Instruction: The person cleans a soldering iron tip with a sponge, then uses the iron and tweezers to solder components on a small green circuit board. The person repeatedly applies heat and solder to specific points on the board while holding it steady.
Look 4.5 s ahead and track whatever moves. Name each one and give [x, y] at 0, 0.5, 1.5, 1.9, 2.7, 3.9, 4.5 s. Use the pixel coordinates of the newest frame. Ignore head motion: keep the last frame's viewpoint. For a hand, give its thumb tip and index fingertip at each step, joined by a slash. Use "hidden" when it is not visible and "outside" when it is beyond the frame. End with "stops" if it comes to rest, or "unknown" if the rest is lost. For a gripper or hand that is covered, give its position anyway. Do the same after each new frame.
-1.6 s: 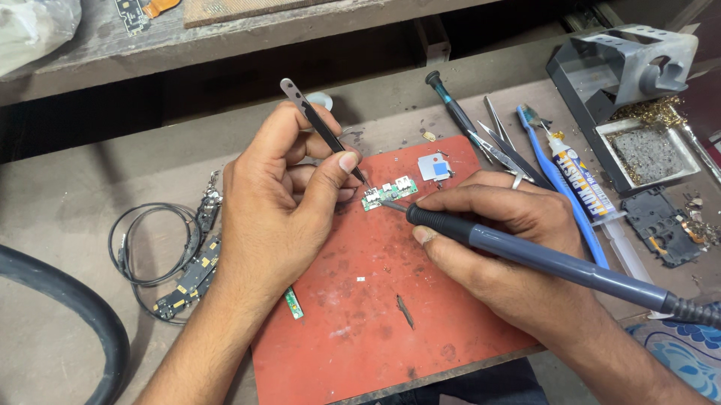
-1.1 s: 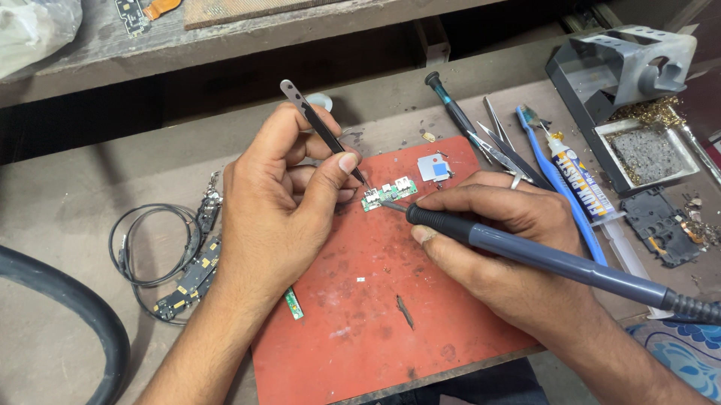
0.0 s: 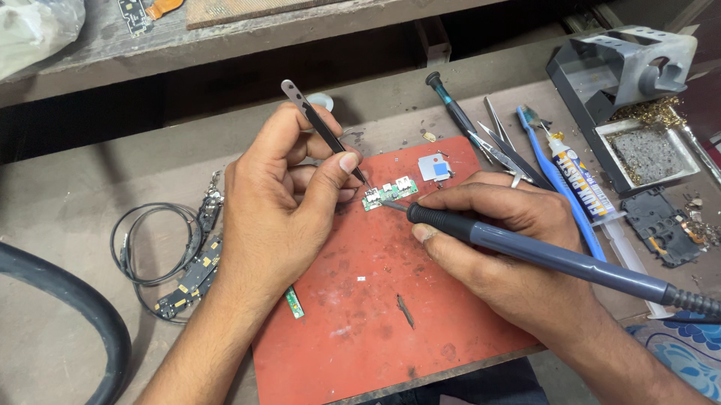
black metal tweezers: [324, 132] [325, 133] [327, 127] [338, 132] stops
left hand: [347, 155]/[337, 134] [348, 152]/[340, 129] [351, 151]/[340, 127] [357, 157]/[349, 139] [356, 156]/[350, 144] stops

